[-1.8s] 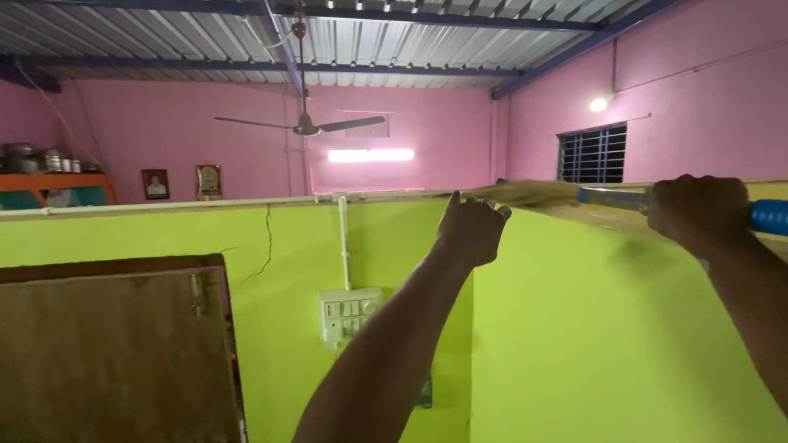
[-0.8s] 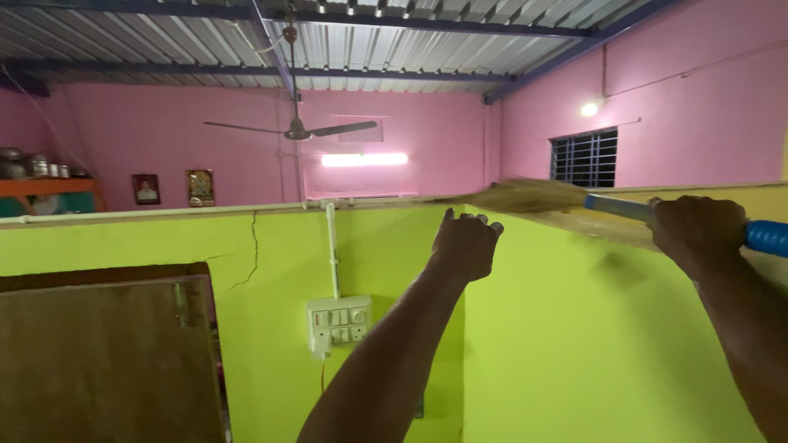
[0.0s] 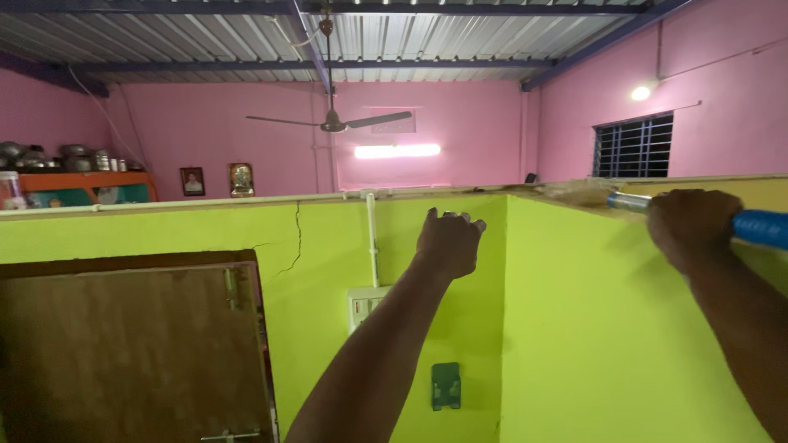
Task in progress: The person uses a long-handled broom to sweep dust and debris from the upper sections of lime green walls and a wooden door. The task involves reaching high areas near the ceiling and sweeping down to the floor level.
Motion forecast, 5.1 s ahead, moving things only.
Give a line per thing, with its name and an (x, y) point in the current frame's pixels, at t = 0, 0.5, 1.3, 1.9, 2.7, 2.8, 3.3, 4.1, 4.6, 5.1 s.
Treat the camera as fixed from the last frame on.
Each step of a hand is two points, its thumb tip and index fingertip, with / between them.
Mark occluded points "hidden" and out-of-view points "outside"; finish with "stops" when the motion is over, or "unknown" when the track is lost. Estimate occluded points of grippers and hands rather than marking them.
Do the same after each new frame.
grass broom with blue and silver handle: (624, 202) (576, 171) (531, 195) (523, 189) (413, 175) (442, 183) (546, 183) (550, 200) (468, 202) (512, 195)
left hand: (464, 248)/(472, 232) (421, 251)/(430, 231) (365, 264)/(375, 248) (367, 265)/(376, 250) (367, 268)/(377, 255) (367, 268)/(377, 255) (359, 269)/(369, 256) (390, 268)/(401, 253) (387, 267)/(398, 238) (374, 275)/(386, 246)
right hand: (656, 217)/(681, 227) (616, 211)/(629, 201) (541, 216)/(554, 210) (571, 197)/(583, 193) (471, 197)/(463, 168) (495, 203)/(492, 176) (571, 207)/(579, 200) (582, 219)/(595, 207) (513, 211)/(508, 192) (541, 223)/(548, 198)

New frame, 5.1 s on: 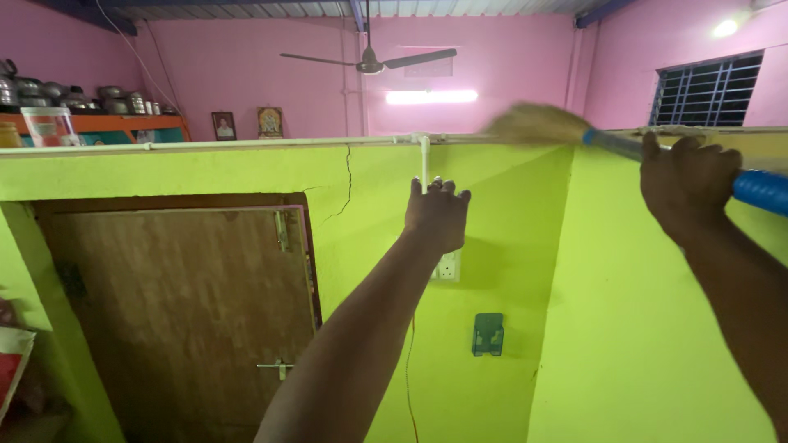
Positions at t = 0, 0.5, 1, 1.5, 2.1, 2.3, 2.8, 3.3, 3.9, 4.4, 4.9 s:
grass broom with blue and silver handle: (606, 140) (514, 141) (438, 163) (419, 172) (343, 201) (315, 223) (285, 240) (386, 163) (318, 152) (287, 160) (251, 165)
left hand: (448, 224)/(460, 194) (431, 230)/(442, 202) (397, 246)/(402, 215) (357, 261)/(352, 229) (360, 238)/(369, 187) (367, 227)/(368, 207) (330, 241)/(328, 219) (272, 232)/(258, 202) (226, 233)/(222, 196) (171, 258)/(165, 210) (127, 273)/(120, 223)
right hand: (641, 172)/(651, 144) (558, 183)/(565, 150) (490, 194)/(490, 166) (466, 198)/(464, 175) (403, 226)/(400, 196) (385, 242)/(385, 206) (414, 233)/(420, 200) (449, 205)/(455, 181) (384, 193)/(393, 173) (359, 202)/(363, 178) (329, 202)/(333, 176)

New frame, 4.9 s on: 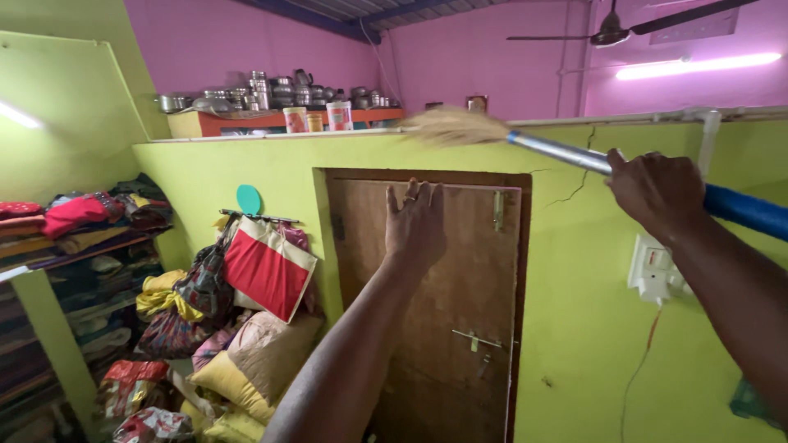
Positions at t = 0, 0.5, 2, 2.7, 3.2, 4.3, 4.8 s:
grass broom with blue and silver handle: (529, 143) (517, 135) (586, 184) (708, 141) (566, 156) (452, 160) (433, 154)
left hand: (434, 222)/(434, 184) (411, 229)/(415, 195) (544, 249)/(545, 203) (565, 253)/(565, 199) (489, 237)/(486, 188) (364, 227)/(366, 188) (344, 235)/(346, 203)
right hand: (609, 184)/(616, 156) (586, 170)/(590, 148) (712, 232)/(714, 202) outside (661, 196)/(669, 180) (501, 190)/(513, 186) (470, 180)/(483, 180)

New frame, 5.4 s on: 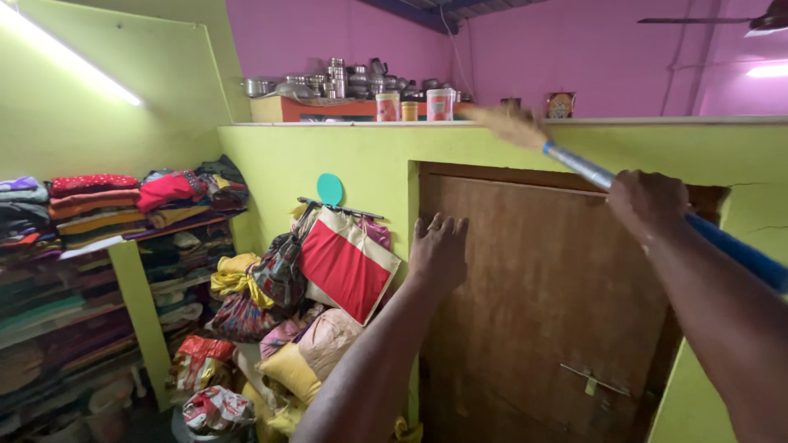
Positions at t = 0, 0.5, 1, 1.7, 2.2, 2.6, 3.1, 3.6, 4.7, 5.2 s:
grass broom with blue and silver handle: (560, 156) (522, 144) (519, 151) (552, 160) (551, 185) (601, 320) (561, 296) (599, 439) (626, 352) (598, 294)
left hand: (458, 256)/(462, 217) (463, 261)/(463, 213) (458, 259)/(458, 213) (475, 262)/(475, 212) (527, 280)/(531, 231) (512, 324)/(514, 281) (530, 367)/(530, 319) (541, 392)/(537, 348) (597, 406)/(587, 351) (687, 405)/(633, 358)
right hand: (615, 189)/(626, 186) (573, 173)/(580, 173) (560, 190)/(572, 184) (600, 212)/(620, 200) (640, 246)/(645, 214) (662, 348)/(668, 346) (644, 369)/(646, 340) outside (760, 432)/(748, 392) (713, 406)/(724, 385)

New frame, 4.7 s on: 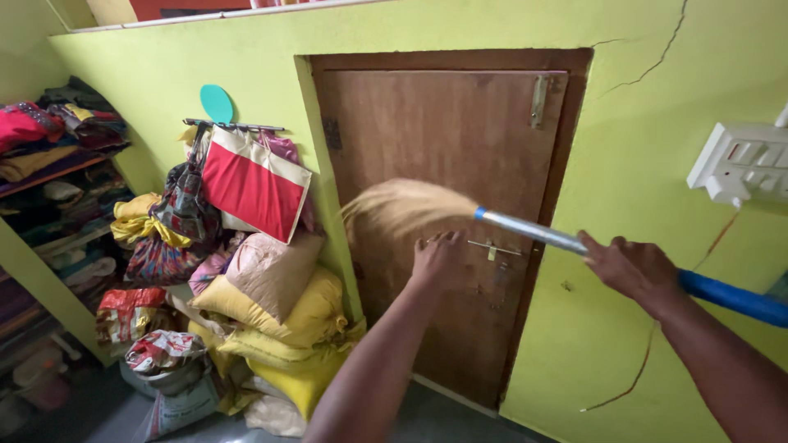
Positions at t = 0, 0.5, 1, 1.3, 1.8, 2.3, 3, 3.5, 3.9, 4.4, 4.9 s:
grass broom with blue and silver handle: (497, 220) (466, 172) (431, 199) (431, 184) (427, 192) (492, 206) (372, 209) (428, 196) (427, 203) (355, 223) (368, 254)
left hand: (469, 269)/(462, 226) (533, 253)/(499, 224) (525, 270)/(486, 236) (519, 259)/(491, 237) (480, 268)/(472, 251) (440, 296)/(424, 264) (366, 267)/(350, 247) (365, 268)/(356, 249) (372, 251)/(362, 229) (349, 245)/(342, 223) (334, 257)/(323, 237)
right hand: (588, 262)/(585, 233) (550, 249)/(563, 231) (529, 267)/(537, 240) (524, 267)/(530, 250) (484, 275)/(492, 264) (491, 281)/(505, 276) (384, 254)/(388, 259) (417, 262)/(422, 266) (401, 266)/(404, 268) (371, 287)/(382, 269) (374, 270)/(381, 272)

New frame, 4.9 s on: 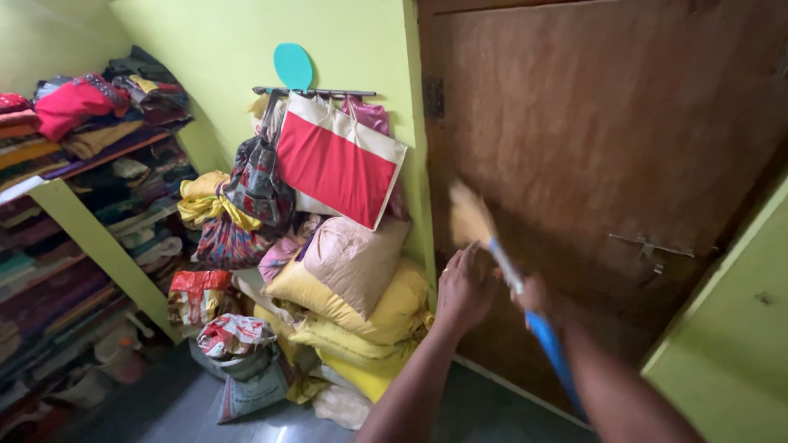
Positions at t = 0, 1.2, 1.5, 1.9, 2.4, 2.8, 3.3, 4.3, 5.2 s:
grass broom with blue and silver handle: (500, 256) (562, 398) (538, 275) (665, 319) (659, 367) outside (675, 293) outside outside
left hand: (497, 272)/(474, 241) (522, 316)/(504, 286) (565, 312)/(539, 285) (630, 323)/(598, 290) (671, 352)/(642, 314) (747, 351)/(705, 307) (739, 341)/(697, 295) (732, 355)/(695, 316) (720, 410)/(687, 380)
right hand: (512, 279)/(517, 281) (536, 318)/(535, 317) (575, 322)/(571, 318) (661, 319)/(652, 315) (696, 406)/(688, 401) outside (752, 389)/(740, 377) outside outside

